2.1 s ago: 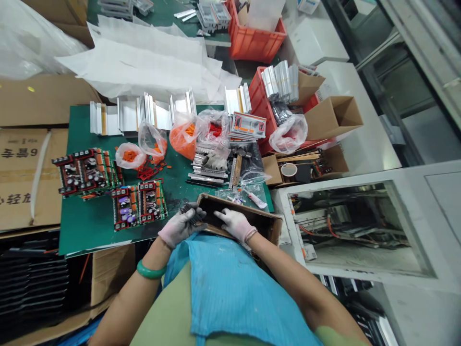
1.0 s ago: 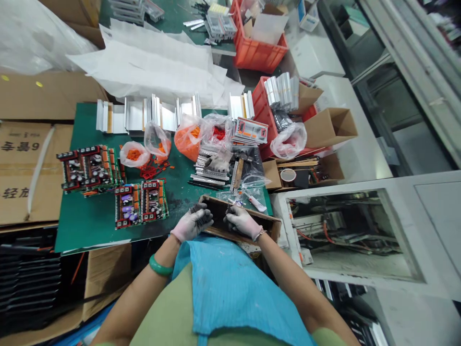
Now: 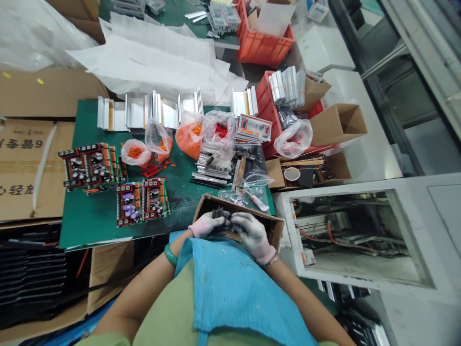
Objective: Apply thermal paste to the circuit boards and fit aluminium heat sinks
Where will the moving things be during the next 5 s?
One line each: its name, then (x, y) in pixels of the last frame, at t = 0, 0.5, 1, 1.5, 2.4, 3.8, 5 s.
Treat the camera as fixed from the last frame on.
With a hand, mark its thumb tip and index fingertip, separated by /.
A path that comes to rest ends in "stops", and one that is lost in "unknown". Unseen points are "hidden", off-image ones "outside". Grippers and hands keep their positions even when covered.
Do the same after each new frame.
long narrow cardboard box: (239, 220) (239, 220) (239, 220) (239, 220) (239, 220) outside hidden
right hand: (236, 224)/(228, 222) (233, 220)/(230, 222) (235, 223)/(227, 220) (231, 220)/(229, 218) (234, 227)/(228, 223) outside unknown

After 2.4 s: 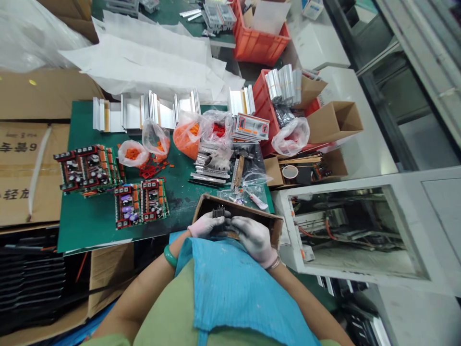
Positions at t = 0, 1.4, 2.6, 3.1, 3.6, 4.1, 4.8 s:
long narrow cardboard box: (238, 220) outside hidden (336, 323) stops
bunch of black transistors: (221, 215) hidden hidden (336, 250) (336, 272) (328, 267) (306, 255)
right hand: (234, 226)/(227, 222) outside unknown

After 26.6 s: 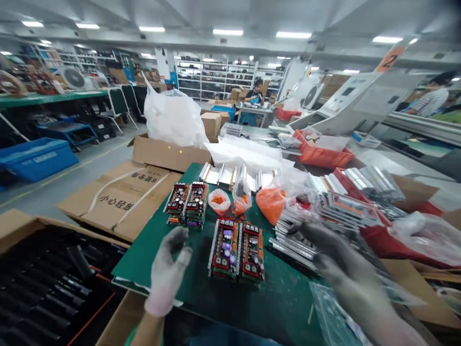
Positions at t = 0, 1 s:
left hand: (190, 243)/(182, 227) (202, 260)/(210, 260)

